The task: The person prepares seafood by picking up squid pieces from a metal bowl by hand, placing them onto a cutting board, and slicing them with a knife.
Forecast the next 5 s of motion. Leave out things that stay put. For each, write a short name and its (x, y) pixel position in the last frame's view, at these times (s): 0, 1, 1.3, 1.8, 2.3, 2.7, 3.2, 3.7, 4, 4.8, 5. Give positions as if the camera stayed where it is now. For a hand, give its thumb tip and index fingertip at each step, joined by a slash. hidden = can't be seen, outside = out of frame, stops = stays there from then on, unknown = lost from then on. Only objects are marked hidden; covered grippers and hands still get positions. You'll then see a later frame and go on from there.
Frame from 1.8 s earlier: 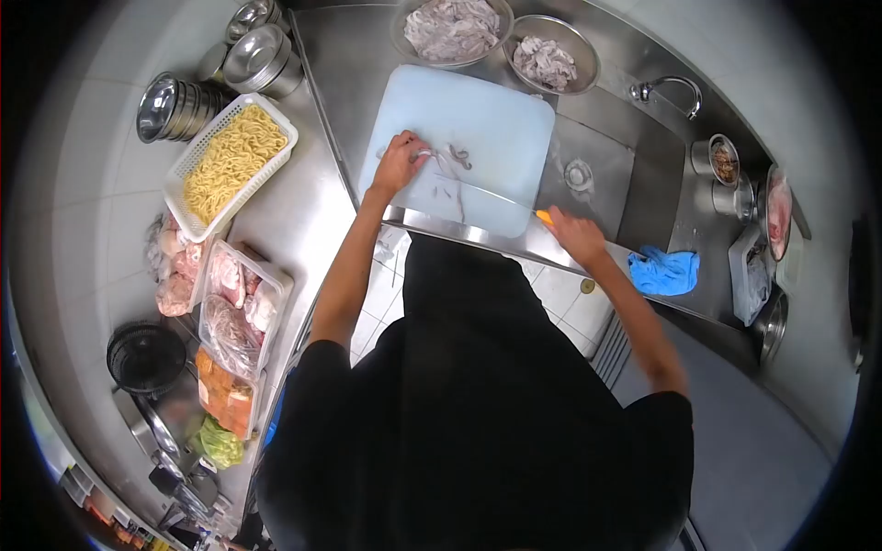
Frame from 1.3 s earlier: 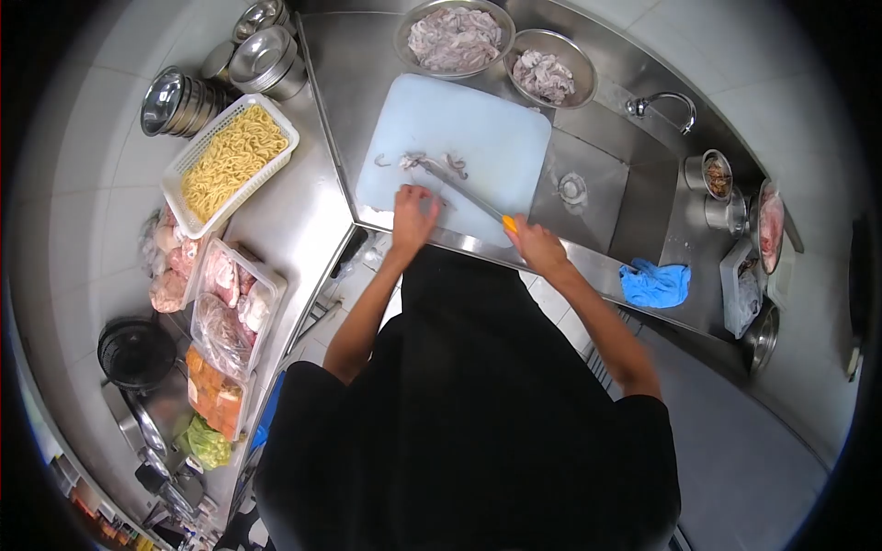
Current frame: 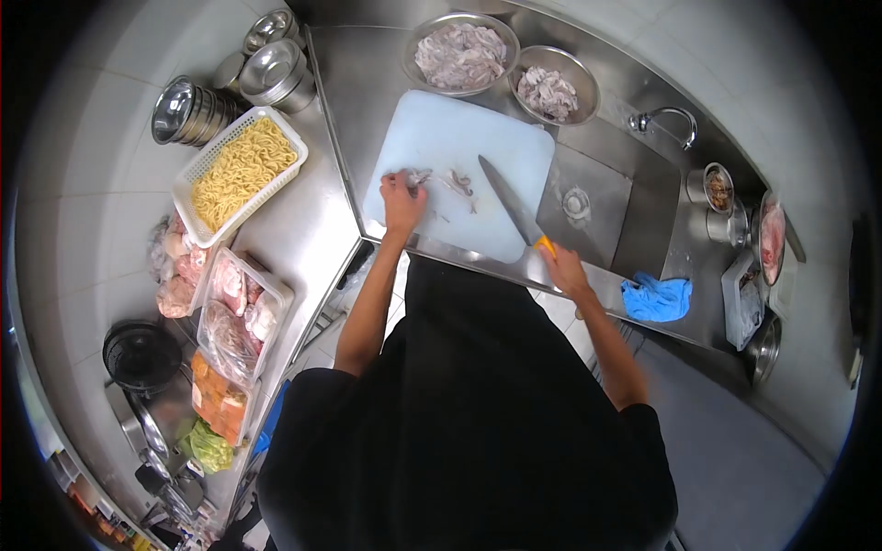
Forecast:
knife with orange handle: (515, 209) (598, 124) (584, 147) (535, 176) (542, 184) (573, 189) (484, 171) (470, 196) (457, 204) (497, 189) (472, 201)
raw squid piece: (418, 178) (555, 75) hidden hidden hidden hidden hidden hidden hidden hidden hidden
raw squid piece: hidden hidden hidden (458, 26) outside (483, 78) (451, 168) (428, 178) (429, 179) (447, 177) (444, 179)
left hand: (423, 191)/(405, 170) (558, 88)/(559, 69) (455, 84)/(452, 58) (451, 31)/(458, 24) outside (460, 77)/(463, 66) (433, 189)/(433, 182) (420, 194)/(414, 181) (414, 190)/(411, 184) (456, 190)/(438, 165) (454, 183)/(441, 161)
right hand: (540, 250)/(547, 249) (605, 175)/(618, 187) (597, 199)/(605, 204) (552, 221)/(563, 227) (559, 230)/(568, 235) (580, 244)/(589, 250) (502, 221)/(516, 221) (499, 243)/(512, 239) (487, 244)/(496, 239) (519, 225)/(525, 226) (494, 233)/(502, 235)

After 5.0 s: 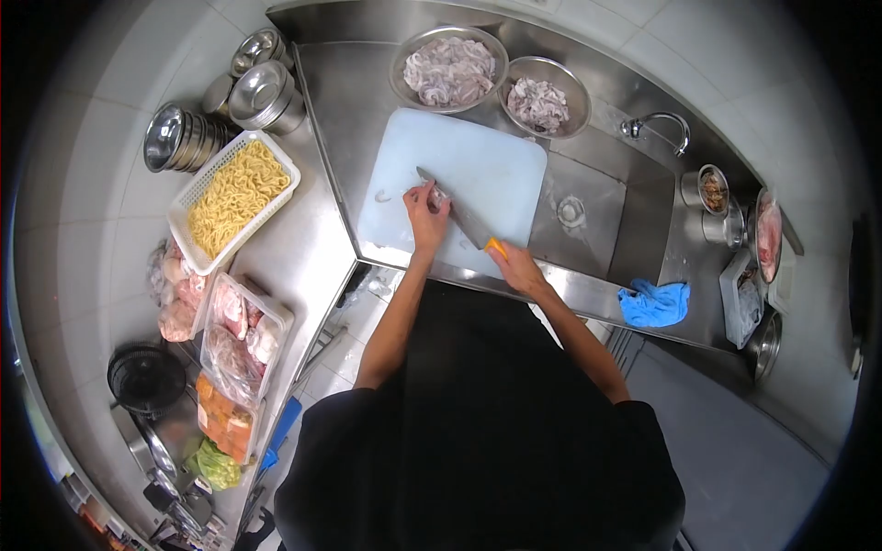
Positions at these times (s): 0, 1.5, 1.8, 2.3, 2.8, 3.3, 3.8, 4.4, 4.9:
knife with orange handle: (466, 219) (549, 185) (542, 189) (550, 203) (552, 205) (557, 220) (556, 217) (551, 208) (440, 191)
raw squid piece: hidden hidden hidden (485, 31) (548, 21) hidden hidden hidden hidden
raw squid piece: hidden hidden hidden hidden hidden hidden (464, 48) (468, 139) (427, 201)
left hand: (447, 202)/(433, 181) (444, 29)/(456, 21) (468, 77)/(483, 72) (476, 27)/(486, 22) (552, 27)/(550, 24) (458, 89)/(462, 88) (460, 50)/(468, 44) (444, 158)/(453, 139) (415, 216)/(422, 207)
right hand: (489, 251)/(497, 252) (564, 232)/(569, 241) (559, 243)/(564, 247) (564, 253)/(568, 257) (566, 259)/(570, 263) (569, 272)/(572, 275) (567, 268)/(570, 274) (563, 266)/(572, 270) (471, 235)/(482, 231)

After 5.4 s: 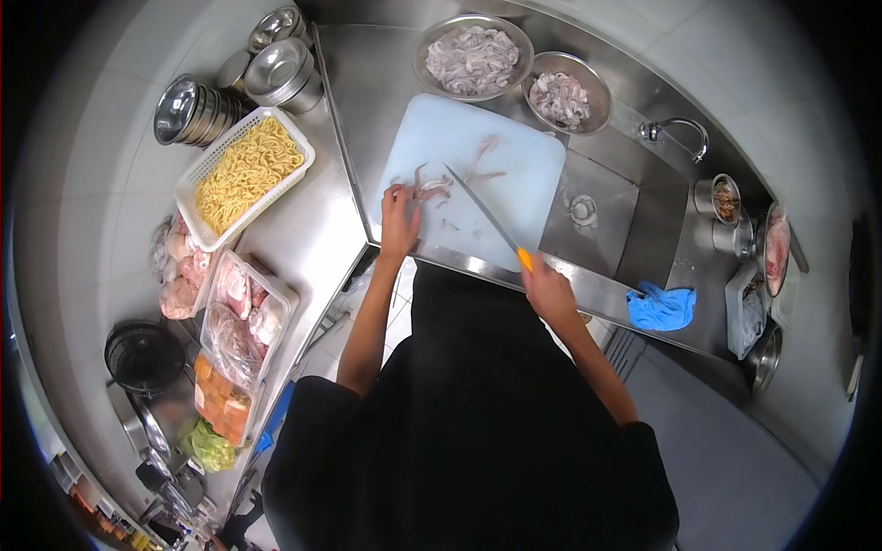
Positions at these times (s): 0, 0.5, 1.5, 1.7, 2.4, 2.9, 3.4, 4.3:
knife with orange handle: (492, 220) (433, 195) (470, 201) (463, 208) (607, 133) (592, 153) (592, 166) (596, 169)
left hand: (415, 206)/(412, 191) (423, 201)/(419, 194) (445, 200)/(422, 171) (442, 194)/(426, 170) (537, 79)/(538, 58) (475, 54)/(486, 43) (469, 78)/(479, 73) (487, 67)/(496, 53)
right hand: (523, 271)/(535, 265) (464, 239)/(474, 234) (499, 235)/(509, 235) (489, 240)/(498, 242) (618, 177)/(627, 189) (603, 206)/(605, 214) (604, 223)/(604, 233) (606, 239)/(608, 243)

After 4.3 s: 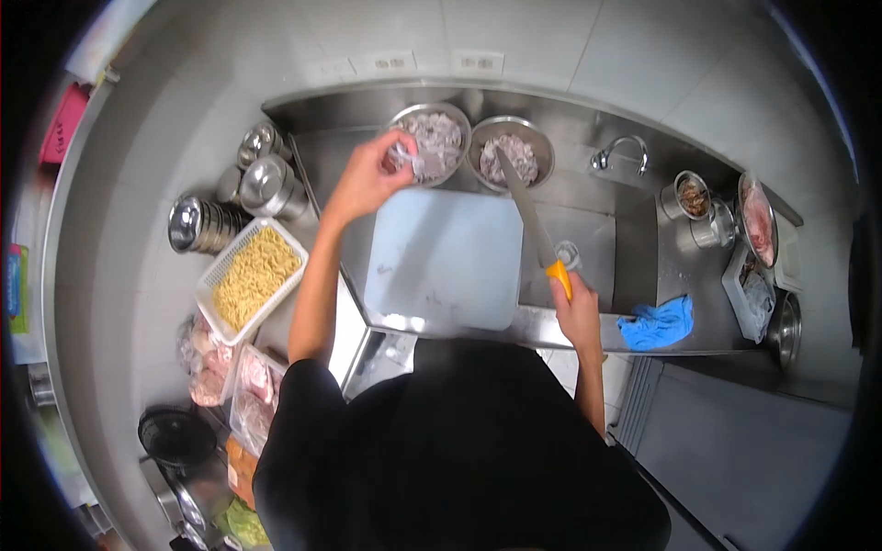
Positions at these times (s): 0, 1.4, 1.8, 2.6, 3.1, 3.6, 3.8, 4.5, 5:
knife with orange handle: (532, 220) (423, 289) (499, 268) (449, 282) (557, 181) (533, 203) (538, 201) (494, 259) (439, 259)
raw squid piece: (411, 161) (404, 285) (396, 288) (414, 266) hidden hidden hidden hidden hidden
raw squid piece: hidden hidden hidden hidden hidden (412, 137) (406, 107) (439, 257) (436, 259)
left hand: (407, 168)/(410, 155) (406, 296)/(401, 289) (400, 291)/(394, 288) (424, 266)/(410, 253) (464, 153)/(463, 130) (406, 149)/(412, 139) (407, 116)/(411, 103) (419, 257)/(421, 244) (423, 263)/(424, 256)
right hand: (555, 280)/(562, 283) (460, 321)/(469, 314) (528, 305)/(539, 300) (479, 306)/(491, 308) (574, 230)/(587, 239) (553, 251)/(560, 261) (555, 252)/(563, 264) (523, 304)/(535, 303) (465, 300)/(478, 296)

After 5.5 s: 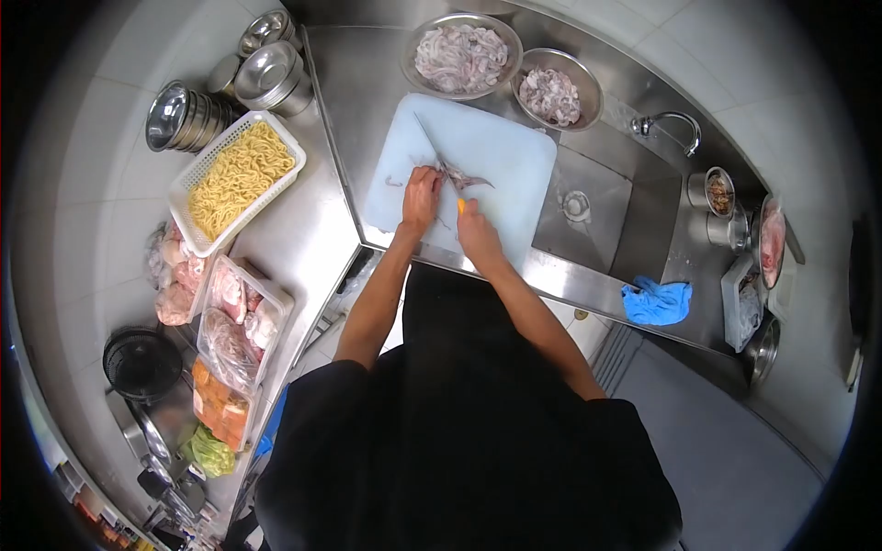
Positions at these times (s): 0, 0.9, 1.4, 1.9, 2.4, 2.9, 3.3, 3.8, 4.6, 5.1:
knife with orange handle: (442, 165) (449, 175) (523, 227) (523, 203) (525, 208) (495, 195) (454, 214) (543, 164) (588, 147) (592, 150)
raw squid piece: (455, 178) (457, 179) (462, 189) (475, 194) (456, 168) (408, 191) (426, 195) (520, 114) hidden hidden
left hand: (437, 180)/(439, 176) (434, 177)/(434, 173) (414, 189)/(411, 178) (468, 208)/(471, 189) (452, 168)/(448, 156) (401, 201)/(385, 177) (440, 203)/(423, 175) (526, 128)/(524, 98) (448, 64)/(458, 59) (472, 12)/(473, 5)
right hand: (463, 219)/(471, 218) (466, 222)/(477, 222) (545, 281)/(556, 279) (533, 254)/(547, 255) (539, 255)/(548, 253) (516, 237)/(522, 238) (481, 244)/(487, 248) (559, 201)/(559, 208) (601, 201)/(599, 213) (602, 208)/(597, 222)

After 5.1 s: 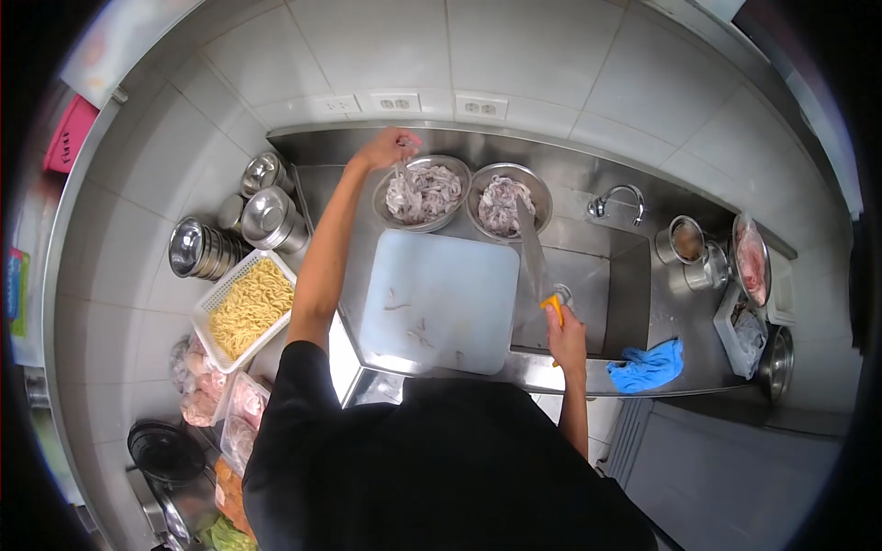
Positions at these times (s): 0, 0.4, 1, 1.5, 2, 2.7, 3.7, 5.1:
knife with orange handle: (536, 258) (539, 257) (510, 295) (440, 297) (490, 332) (444, 308) (458, 303) (441, 326)
raw squid piece: (405, 158) (415, 127) (439, 278) (432, 298) (408, 322) (411, 308) (404, 327) (391, 319)
left hand: (417, 155)/(418, 146) (423, 111)/(428, 100) (443, 289)/(447, 279) (429, 315)/(431, 307) (402, 297)/(398, 292) (406, 304)/(403, 297) (388, 332)/(384, 319) (389, 327)/(372, 312)
right hand: (551, 307)/(553, 319) (555, 310)/(557, 318) (530, 345)/(536, 346) (468, 335)/(480, 330) (520, 370)/(533, 364) (474, 347)/(487, 341) (489, 348)/(502, 343) (477, 355)/(487, 347)

